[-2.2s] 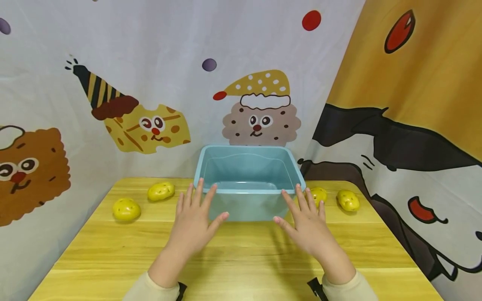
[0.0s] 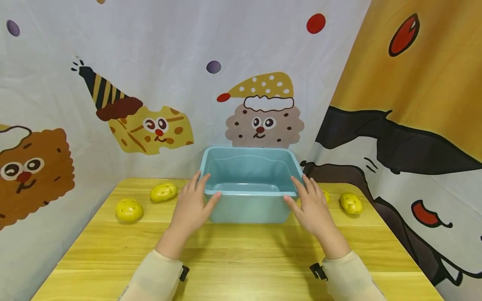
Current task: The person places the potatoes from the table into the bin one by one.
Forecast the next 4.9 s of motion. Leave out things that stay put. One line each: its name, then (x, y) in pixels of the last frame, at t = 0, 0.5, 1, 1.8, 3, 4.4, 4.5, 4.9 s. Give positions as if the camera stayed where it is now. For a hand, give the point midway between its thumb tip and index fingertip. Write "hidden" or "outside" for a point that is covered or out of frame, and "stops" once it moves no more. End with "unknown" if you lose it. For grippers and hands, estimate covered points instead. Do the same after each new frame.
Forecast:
right hand: (290, 188) (290, 183) (291, 180) stops

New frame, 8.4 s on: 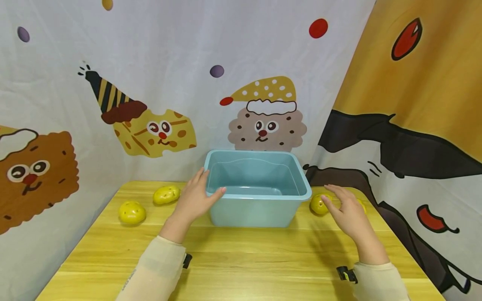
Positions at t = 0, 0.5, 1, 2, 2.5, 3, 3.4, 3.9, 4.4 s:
yellow potato: (361, 206) (361, 206) (361, 206) (361, 206) (361, 206) (361, 206) (351, 207) stops
right hand: (325, 192) (337, 191) (345, 190) (350, 192) (352, 195) (355, 197) (356, 200) stops

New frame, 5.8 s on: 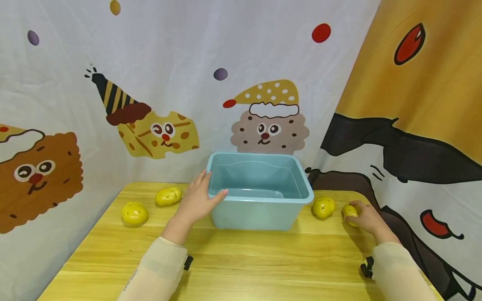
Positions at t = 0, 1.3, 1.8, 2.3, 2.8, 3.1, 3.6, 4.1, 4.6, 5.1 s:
yellow potato: (350, 214) (352, 217) (352, 215) (352, 211) (350, 205) (349, 203) (348, 199) (343, 194) (338, 187) (331, 181)
right hand: (352, 211) (352, 215) (351, 213) (350, 210) (349, 205) (348, 203) (345, 198) (340, 193) (335, 186) (328, 180)

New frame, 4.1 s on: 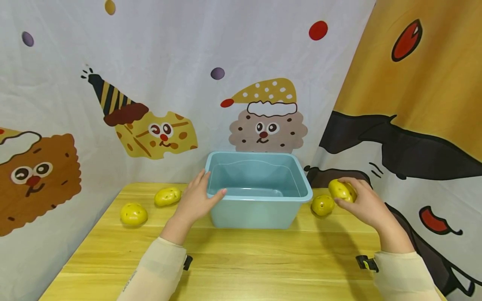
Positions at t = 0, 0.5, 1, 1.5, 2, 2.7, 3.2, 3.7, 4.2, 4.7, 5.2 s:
yellow potato: (342, 191) (336, 185) (330, 179) (320, 174) (313, 169) (303, 164) (297, 164) (292, 165) (289, 166) (287, 169) (287, 172)
right hand: (339, 190) (333, 184) (327, 179) (318, 173) (310, 170) (300, 165) (294, 164) (289, 165) (286, 165) (284, 168) (282, 171)

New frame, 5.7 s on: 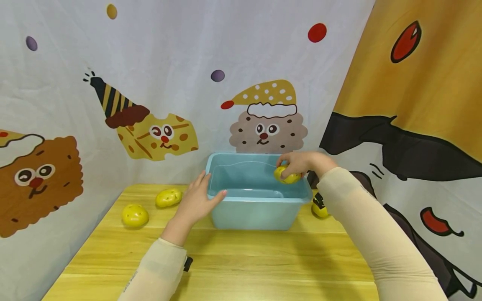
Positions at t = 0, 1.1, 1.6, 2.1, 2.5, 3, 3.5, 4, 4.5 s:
yellow potato: (287, 175) (244, 193) stops
right hand: (280, 174) (277, 175) (279, 176) (278, 178) (280, 179) (283, 180) (286, 182) (291, 184) (296, 187)

